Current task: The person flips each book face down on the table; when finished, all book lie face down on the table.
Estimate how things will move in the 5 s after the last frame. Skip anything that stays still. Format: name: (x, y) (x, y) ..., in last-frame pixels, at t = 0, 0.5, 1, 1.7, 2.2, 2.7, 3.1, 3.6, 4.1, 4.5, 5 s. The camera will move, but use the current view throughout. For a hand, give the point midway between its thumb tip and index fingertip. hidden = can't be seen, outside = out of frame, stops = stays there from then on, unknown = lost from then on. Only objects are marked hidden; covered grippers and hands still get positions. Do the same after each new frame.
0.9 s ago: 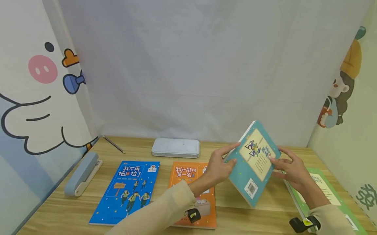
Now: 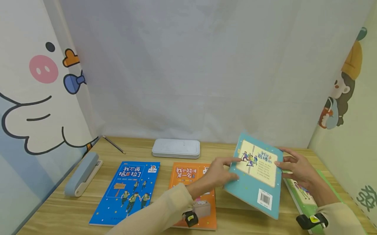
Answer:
teal book: (256, 175) (257, 184) (258, 191) (259, 196) stops
left hand: (235, 166) (235, 183) (235, 192) (238, 197) (239, 196) (239, 196) (238, 195) (229, 184) (207, 184) (195, 196) (190, 210)
right hand: (266, 153) (265, 156) (261, 161) (261, 166) (262, 167) (262, 168) (262, 168) (248, 156) (224, 153) (211, 156) (204, 160)

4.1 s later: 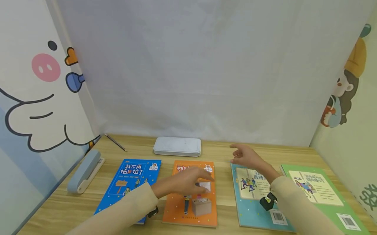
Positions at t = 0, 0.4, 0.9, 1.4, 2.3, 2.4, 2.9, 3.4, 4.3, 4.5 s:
orange book: (192, 191) (192, 191) (192, 191) (192, 191) (192, 191) (193, 191) (192, 191) (193, 191) (197, 177) (199, 172)
left hand: (208, 182) (196, 194) (191, 207) (191, 210) unknown
right hand: (226, 151) (213, 155) (205, 158) (203, 160) (203, 159) (203, 160) (204, 161) (205, 160) (212, 147) (214, 143)

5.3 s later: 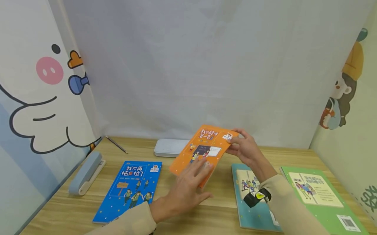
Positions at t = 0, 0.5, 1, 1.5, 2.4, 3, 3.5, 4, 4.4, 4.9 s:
orange book: (203, 153) (204, 148) (206, 150) (210, 151) (206, 146) (205, 149) (206, 150) (206, 154) (205, 156) (205, 163)
left hand: (210, 177) (205, 165) (201, 158) (199, 155) (189, 144) (187, 142) (188, 143) (189, 145) (187, 144) (185, 150)
right hand: (224, 135) (226, 135) (225, 135) (225, 130) (224, 132) (222, 138) (223, 139) (222, 142) (222, 145) (223, 149)

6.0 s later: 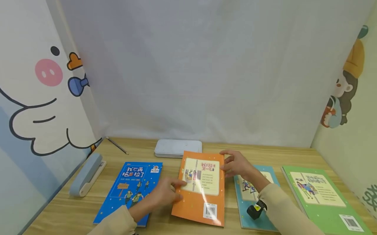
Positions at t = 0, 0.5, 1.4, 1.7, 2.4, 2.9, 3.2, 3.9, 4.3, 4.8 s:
left hand: (183, 187) (182, 193) (184, 194) (184, 194) (185, 194) (182, 190) (179, 185) (156, 189) (147, 194) (144, 199)
right hand: (215, 157) (212, 162) (213, 165) (214, 165) (213, 165) (213, 162) (207, 155) (179, 155) (169, 156) (161, 157)

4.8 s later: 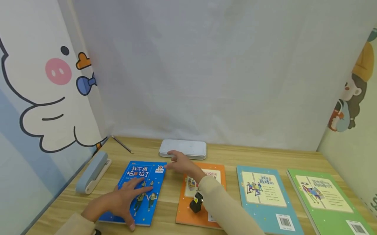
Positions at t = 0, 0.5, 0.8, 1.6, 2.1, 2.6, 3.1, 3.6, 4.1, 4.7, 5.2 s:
blue book: (137, 191) (137, 191) (137, 191) (137, 191) (138, 191) (137, 190) (140, 186) (147, 172) (151, 161) (152, 153) (155, 154)
left hand: (148, 198) (148, 200) (148, 200) (147, 200) (149, 201) (148, 200) (152, 193) (156, 182) (162, 181) (161, 168) (156, 164)
right hand: (165, 157) (160, 156) (158, 157) (159, 159) (159, 161) (159, 160) (161, 158) (167, 146) (175, 139) (179, 136) (179, 136)

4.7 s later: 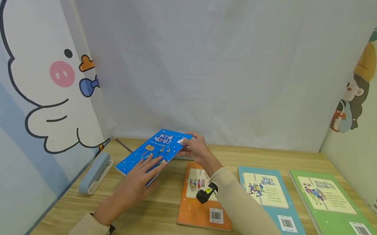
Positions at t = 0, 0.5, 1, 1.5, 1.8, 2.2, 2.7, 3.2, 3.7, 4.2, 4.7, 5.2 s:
blue book: (154, 153) (157, 155) (164, 153) (163, 154) (161, 150) (161, 149) (162, 150) (163, 155) (164, 157) (163, 158) (159, 165) (151, 174)
left hand: (162, 169) (158, 164) (158, 162) (154, 157) (150, 153) (147, 150) (147, 148) (151, 150) (151, 150) (146, 149) (142, 158) (136, 169)
right hand: (181, 137) (181, 137) (182, 134) (182, 130) (184, 131) (185, 135) (185, 136) (185, 140) (187, 142) (186, 143) (184, 145) (177, 152)

